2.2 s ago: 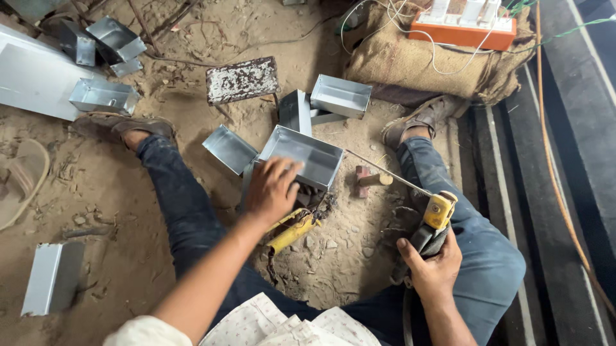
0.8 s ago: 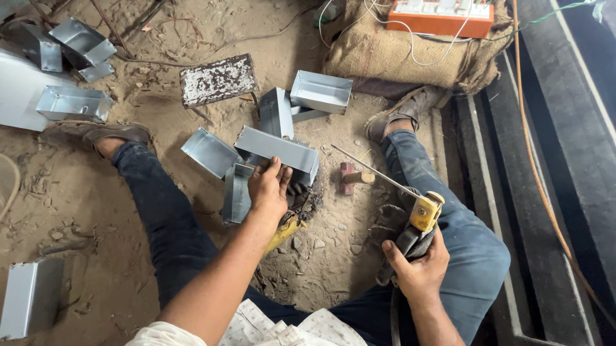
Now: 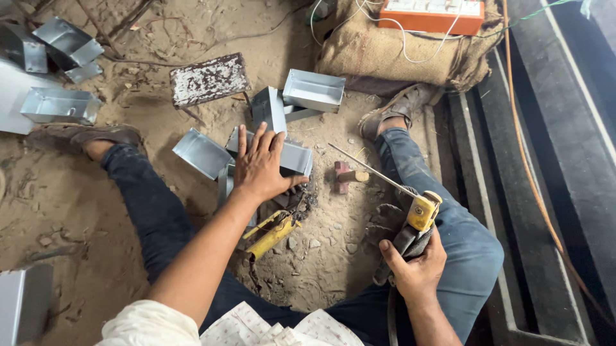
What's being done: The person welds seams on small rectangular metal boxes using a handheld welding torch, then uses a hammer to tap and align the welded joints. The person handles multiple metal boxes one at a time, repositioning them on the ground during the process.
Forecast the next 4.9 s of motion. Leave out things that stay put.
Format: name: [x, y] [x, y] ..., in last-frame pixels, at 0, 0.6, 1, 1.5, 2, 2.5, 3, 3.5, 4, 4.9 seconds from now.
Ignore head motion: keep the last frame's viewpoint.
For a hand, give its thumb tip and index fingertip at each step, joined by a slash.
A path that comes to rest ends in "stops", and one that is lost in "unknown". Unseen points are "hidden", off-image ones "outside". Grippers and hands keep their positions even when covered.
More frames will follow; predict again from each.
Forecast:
yellow welding electrode holder with glove wrapped around its handle: [418, 223] [409, 233] [406, 233] [409, 233] [410, 234] [404, 228] [404, 230] [402, 229] [414, 231] [401, 229]
left hand: [310, 181]/[279, 129] [313, 178]/[283, 132] [314, 177]/[285, 131] [314, 178]/[285, 132] [315, 178]/[285, 132] [313, 173]/[288, 133] [314, 176]/[287, 135] [306, 170]/[289, 136] [311, 176]/[286, 134] [282, 196]/[273, 156]
right hand: [383, 240]/[410, 219] [377, 251]/[401, 227] [376, 253]/[399, 228] [377, 251]/[401, 228] [376, 254]/[399, 229] [374, 249]/[395, 223] [375, 250]/[395, 229] [377, 251]/[395, 228] [382, 249]/[405, 231] [374, 253]/[393, 233]

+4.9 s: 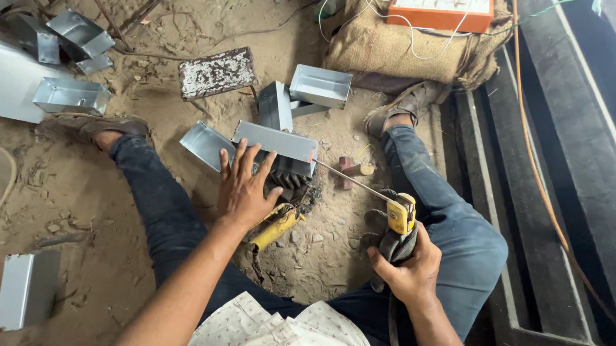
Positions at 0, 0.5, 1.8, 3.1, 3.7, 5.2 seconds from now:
yellow welding electrode holder with glove wrapped around its handle: [399, 225] [409, 230] [407, 228] [406, 225] [405, 224] [412, 220]
right hand: [371, 248]/[392, 229] [377, 250]/[399, 227] [375, 250]/[398, 227] [376, 248]/[398, 225] [378, 253]/[400, 227] [379, 241]/[404, 216]

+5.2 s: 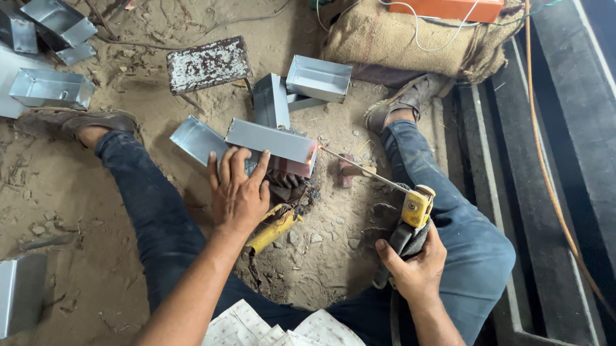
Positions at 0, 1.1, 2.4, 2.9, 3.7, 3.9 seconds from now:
yellow welding electrode holder with glove wrapped around its handle: [413, 219] [412, 215] [427, 217] [415, 221] stops

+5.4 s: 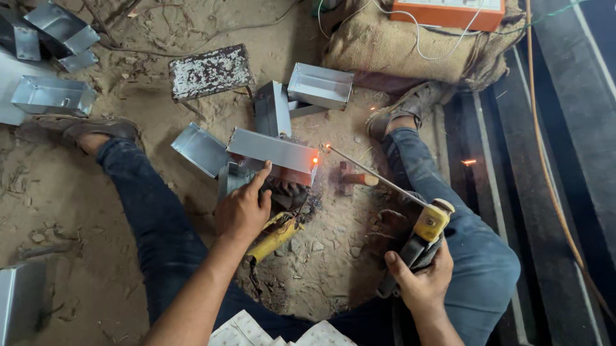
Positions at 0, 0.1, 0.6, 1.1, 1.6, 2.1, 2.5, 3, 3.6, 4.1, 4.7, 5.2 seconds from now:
small rectangular metal box: [273, 156] [276, 157] [276, 155] [281, 149] [281, 149] [281, 149] [281, 149] [281, 149] [281, 149] [281, 149] [279, 156] [299, 139]
yellow welding electrode holder with glove wrapped around its handle: [426, 233] [426, 231] [426, 228] [467, 220] outside [457, 321] [454, 339] outside hidden hidden hidden hidden
wooden-handled hammer: [355, 178] [355, 178] [355, 178] [355, 178] [355, 178] [355, 178] [355, 178] [355, 178] [355, 178] [360, 181] [368, 192] [376, 150]
left hand: [271, 193]/[270, 161] [271, 193]/[271, 162] [273, 197]/[271, 159] [278, 243]/[277, 217] [271, 235]/[272, 226] [276, 238]/[277, 229] [279, 240]/[280, 231] [280, 242]/[282, 233] [280, 239]/[280, 234] [272, 236]/[272, 229] [275, 162]/[283, 146] [270, 122]/[269, 122]
right hand: [391, 253]/[417, 231] [388, 253]/[413, 233] [388, 249]/[413, 227] [429, 237]/[445, 218] [595, 332]/outside [430, 321]/[451, 324] [431, 332]/[439, 337] outside [420, 200]/[426, 173] [369, 188]/[374, 184] [353, 195]/[359, 207] [372, 157]/[369, 158]

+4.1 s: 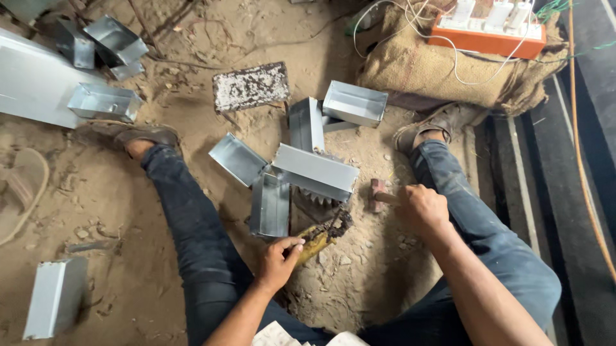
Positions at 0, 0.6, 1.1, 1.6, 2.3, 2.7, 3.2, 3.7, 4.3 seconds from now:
small rectangular metal box: [315, 173] [313, 166] [336, 151] [318, 165] [323, 164] stops
wooden-handled hammer: [387, 197] [391, 208] [407, 168] [404, 170] [374, 195] [390, 191] [386, 185] [390, 168] [390, 165]
left hand: [300, 245]/[300, 238] [314, 172]/[323, 158] [316, 135]/[315, 134] [299, 160]/[295, 163] [303, 161]/[298, 165] stops
right hand: [400, 206]/[404, 202] [378, 211]/[383, 223] [407, 176]/[403, 177] [396, 185]/[398, 196] [380, 211]/[379, 224] [391, 207]/[389, 219] [386, 204]/[389, 218] [387, 190]/[400, 211] [393, 187]/[397, 208]

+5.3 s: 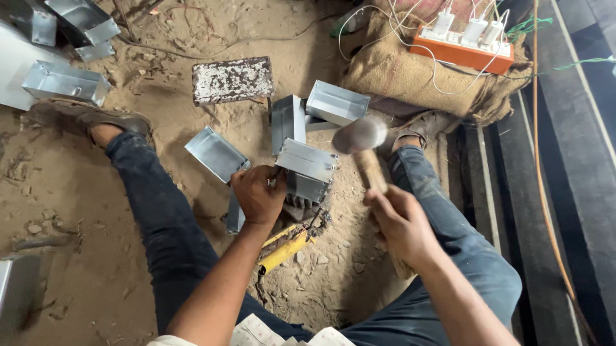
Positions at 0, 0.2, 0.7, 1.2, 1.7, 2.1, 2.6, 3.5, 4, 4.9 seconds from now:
wooden-handled hammer: [372, 171] [384, 167] [383, 171] [367, 198] [372, 218] [368, 220] [370, 217] [379, 189] [365, 178] [363, 167]
right hand: [376, 190]/[371, 205] [385, 192]/[382, 212] [382, 195]/[377, 210] [372, 216]/[370, 228] [368, 232]/[368, 247] [359, 237]/[362, 249] [360, 235]/[363, 248] [379, 211]/[377, 224] [368, 196]/[368, 210] [359, 184]/[363, 199]

